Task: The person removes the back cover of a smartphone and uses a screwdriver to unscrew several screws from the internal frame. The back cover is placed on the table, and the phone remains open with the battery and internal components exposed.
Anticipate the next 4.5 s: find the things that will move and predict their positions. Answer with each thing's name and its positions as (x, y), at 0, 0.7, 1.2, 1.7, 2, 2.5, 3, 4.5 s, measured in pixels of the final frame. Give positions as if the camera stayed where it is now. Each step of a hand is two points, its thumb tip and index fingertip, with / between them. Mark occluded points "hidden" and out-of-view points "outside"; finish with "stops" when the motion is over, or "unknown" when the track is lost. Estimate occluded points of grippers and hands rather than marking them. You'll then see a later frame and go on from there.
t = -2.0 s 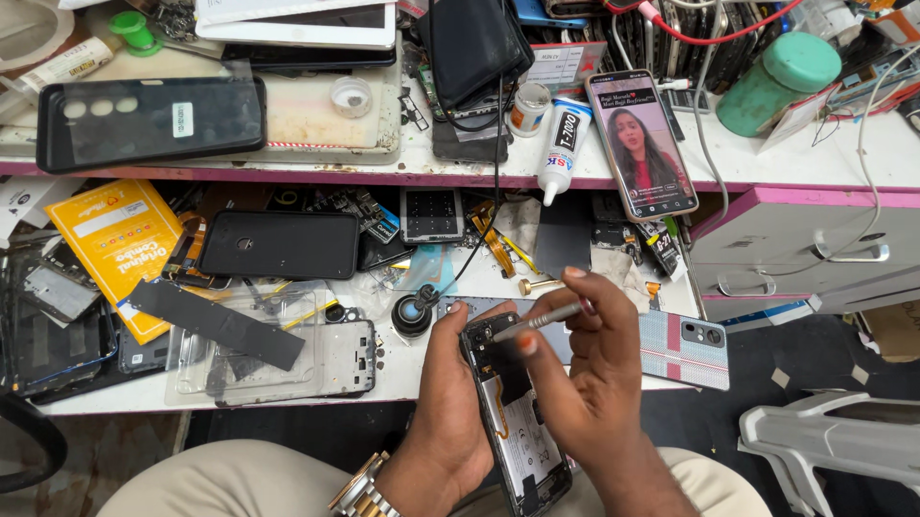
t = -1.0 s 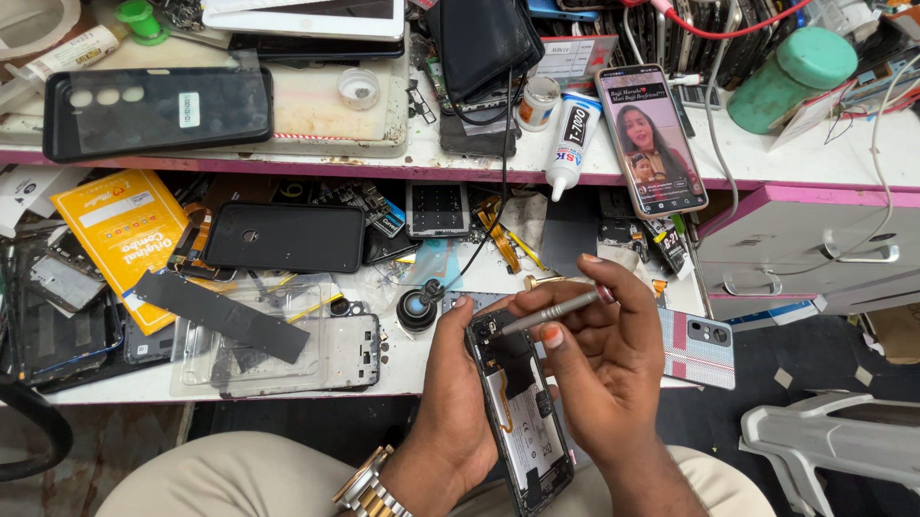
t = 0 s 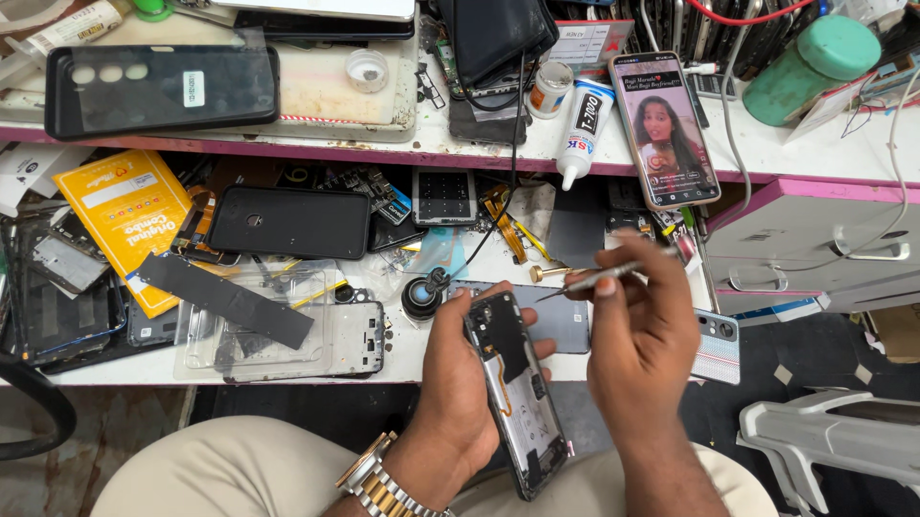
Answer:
opened smartphone with exposed battery: (517, 395) (516, 400) (531, 410) (533, 414) (531, 416) (533, 411) stops
silver screwdriver with pink cap: (601, 276) (595, 261) (593, 291) (574, 301) (565, 313) (575, 308) stops
left hand: (460, 296)/(514, 290) (460, 298)/(513, 292) (485, 301)/(548, 306) (488, 299)/(530, 307) (487, 306)/(548, 301) (492, 307)/(556, 306) (485, 304)/(548, 296) (484, 303)/(550, 297)
right hand: (598, 284)/(627, 236) (570, 292)/(618, 207) (552, 308)/(688, 246) (535, 319)/(642, 250) (538, 323)/(603, 273) (564, 324)/(614, 278) (565, 318)/(608, 268) (559, 319)/(610, 257)

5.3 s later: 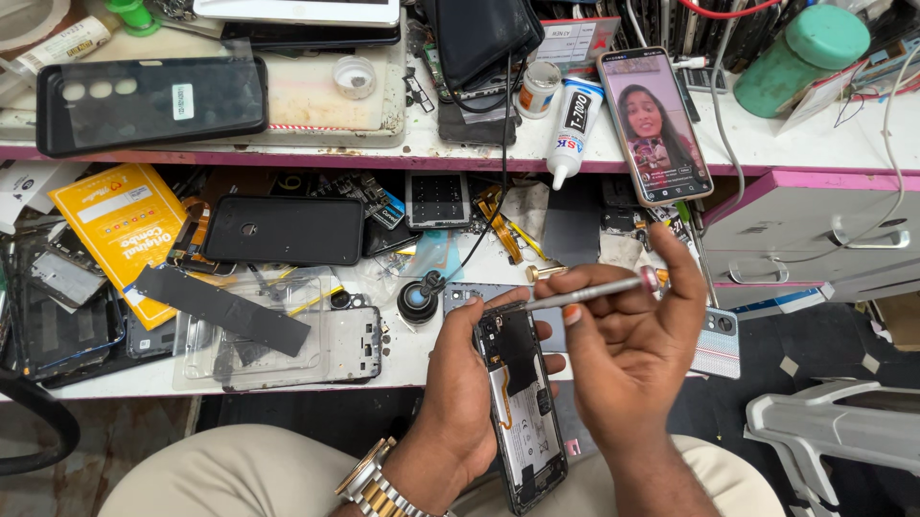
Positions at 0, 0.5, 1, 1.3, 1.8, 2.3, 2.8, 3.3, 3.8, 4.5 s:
opened smartphone with exposed battery: (520, 406) (512, 381) (513, 380) (513, 377) (494, 360) (488, 324) (442, 287) (433, 267) (437, 269) (442, 277)
silver screwdriver with pink cap: (586, 293) (588, 268) (596, 261) (602, 258) (608, 267) (639, 295) (623, 298) (574, 335) (549, 339) (546, 328)
left hand: (472, 304)/(534, 296) (443, 297)/(506, 270) (445, 294)/(510, 274) (444, 293)/(510, 271) (411, 284)/(474, 260) (392, 281)/(495, 247) (367, 273)/(444, 231) (338, 268)/(444, 218) (350, 271)/(458, 231) (353, 274)/(461, 233)
right hand: (574, 303)/(657, 233) (569, 291)/(589, 217) (562, 299)/(620, 199) (559, 296)/(635, 198) (565, 284)/(648, 200) (607, 326)/(672, 247) (597, 314)/(660, 255) (540, 351)/(664, 289) (512, 357)/(596, 301) (532, 351)/(574, 286)

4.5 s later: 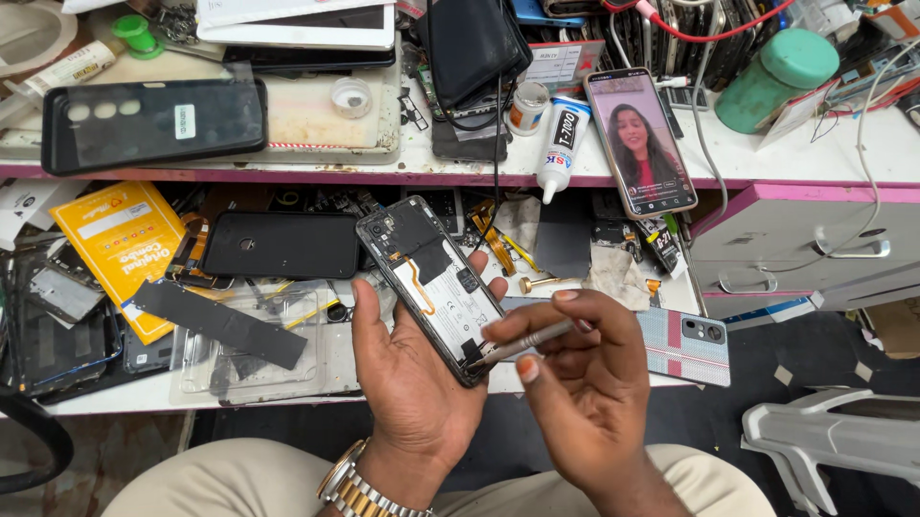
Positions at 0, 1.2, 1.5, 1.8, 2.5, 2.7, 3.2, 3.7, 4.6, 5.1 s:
silver screwdriver with pink cap: (535, 339) (538, 330) (541, 329) (542, 327) (576, 272) (571, 271) (553, 315) (531, 335) (535, 337) (533, 342)
left hand: (347, 288)/(452, 248) (391, 276)/(469, 245) (394, 297)/(453, 254) (373, 293)/(456, 258) (363, 287)/(431, 249) (363, 287)/(431, 248) (353, 285)/(446, 251) (357, 287)/(457, 258) (362, 290)/(467, 264) (363, 293)/(449, 262)
right hand: (521, 361)/(561, 297) (531, 352)/(578, 281) (534, 342)/(581, 278) (515, 346)/(585, 269) (541, 304)/(569, 233) (536, 310)/(581, 224) (520, 348)/(622, 266) (494, 364)/(588, 285) (521, 356)/(575, 293) (515, 357)/(569, 291)

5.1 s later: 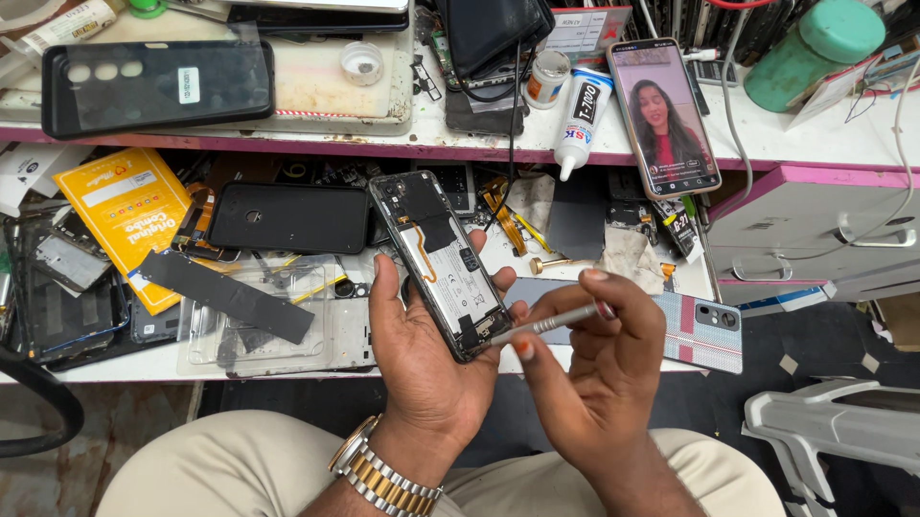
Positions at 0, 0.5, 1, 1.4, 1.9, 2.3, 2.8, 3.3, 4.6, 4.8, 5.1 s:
silver screwdriver with pink cap: (548, 323) (548, 320) (554, 313) (608, 286) (506, 310) (495, 313) (560, 269) (691, 215) (571, 306) (562, 312) (559, 305)
left hand: (371, 268)/(460, 239) (378, 263)/(475, 242) (383, 264)/(464, 236) (382, 261)/(457, 231) (390, 266)/(447, 229) (398, 265)/(455, 231) (385, 262)/(443, 230) (390, 266)/(446, 229) (372, 251)/(474, 224) (374, 258)/(455, 225) (374, 259)/(452, 224)
right hand: (528, 339)/(589, 271) (527, 337)/(586, 267) (525, 335)/(595, 257) (586, 300)/(666, 242) (489, 362)/(483, 343) (485, 368)/(487, 351) (545, 300)/(538, 286) (688, 248)/(718, 159) (535, 323)/(634, 239) (521, 331)/(606, 255) (534, 334)/(590, 257)

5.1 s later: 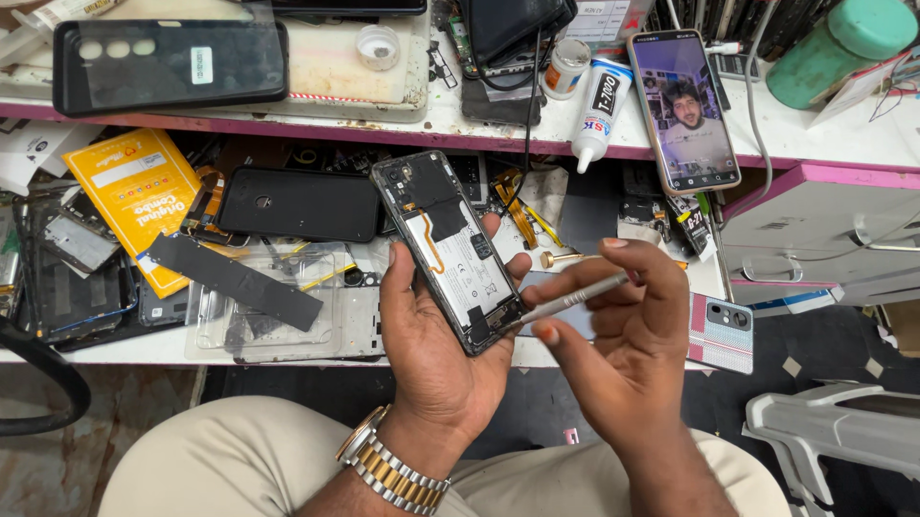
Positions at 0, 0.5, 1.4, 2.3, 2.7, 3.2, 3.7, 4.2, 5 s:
silver screwdriver with pink cap: (572, 299) (577, 300) (573, 304) (554, 279) (526, 316) (517, 315) (537, 302) (571, 270) (567, 252)
left hand: (386, 248)/(465, 214) (392, 247)/(467, 211) (395, 245)/(466, 212) (399, 250)/(458, 213) (428, 258)/(472, 211) (434, 258)/(485, 213) (422, 248)/(483, 215) (404, 247)/(455, 214) (401, 248)/(458, 218)
right hand: (545, 327)/(607, 251) (575, 310)/(617, 246) (560, 317)/(610, 246) (539, 329)/(527, 299) (508, 340)/(533, 251) (504, 337)/(527, 255) (523, 324)/(553, 247) (563, 290)/(581, 220) (568, 284)/(545, 283)

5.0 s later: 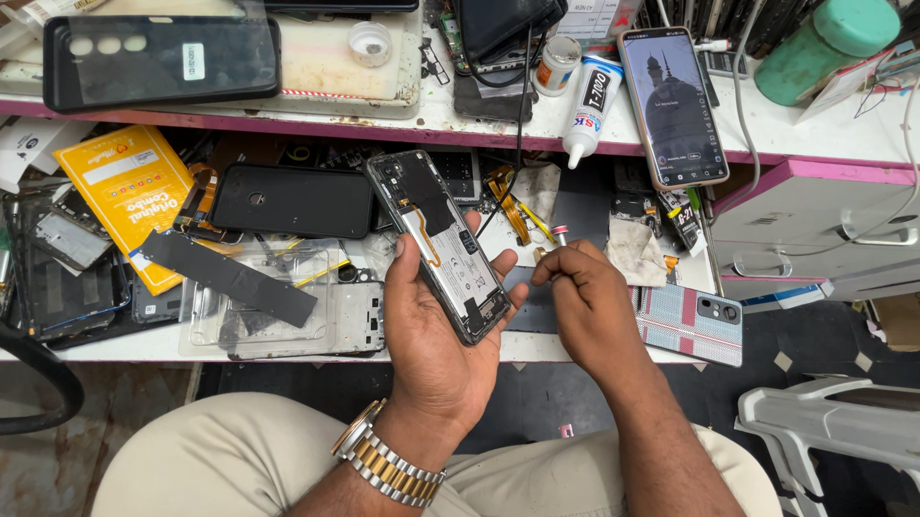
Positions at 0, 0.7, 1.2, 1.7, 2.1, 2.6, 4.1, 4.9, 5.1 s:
silver screwdriver with pink cap: (562, 247) (613, 269) (575, 288) (573, 301) (607, 319) (627, 319) (592, 288) stops
left hand: (398, 241)/(454, 213) (394, 237)/(462, 210) (396, 239)/(467, 208) (392, 241)/(468, 209) (404, 234)/(463, 200) (388, 237)/(476, 199) (401, 238)/(473, 208) stops
right hand: (563, 280)/(541, 278) (596, 281)/(687, 216) (550, 308)/(620, 239) (550, 312)/(602, 252) (598, 327)/(674, 297) (614, 316)/(694, 287) (575, 304)/(622, 255) (572, 296)/(624, 239) (562, 298)/(635, 228)

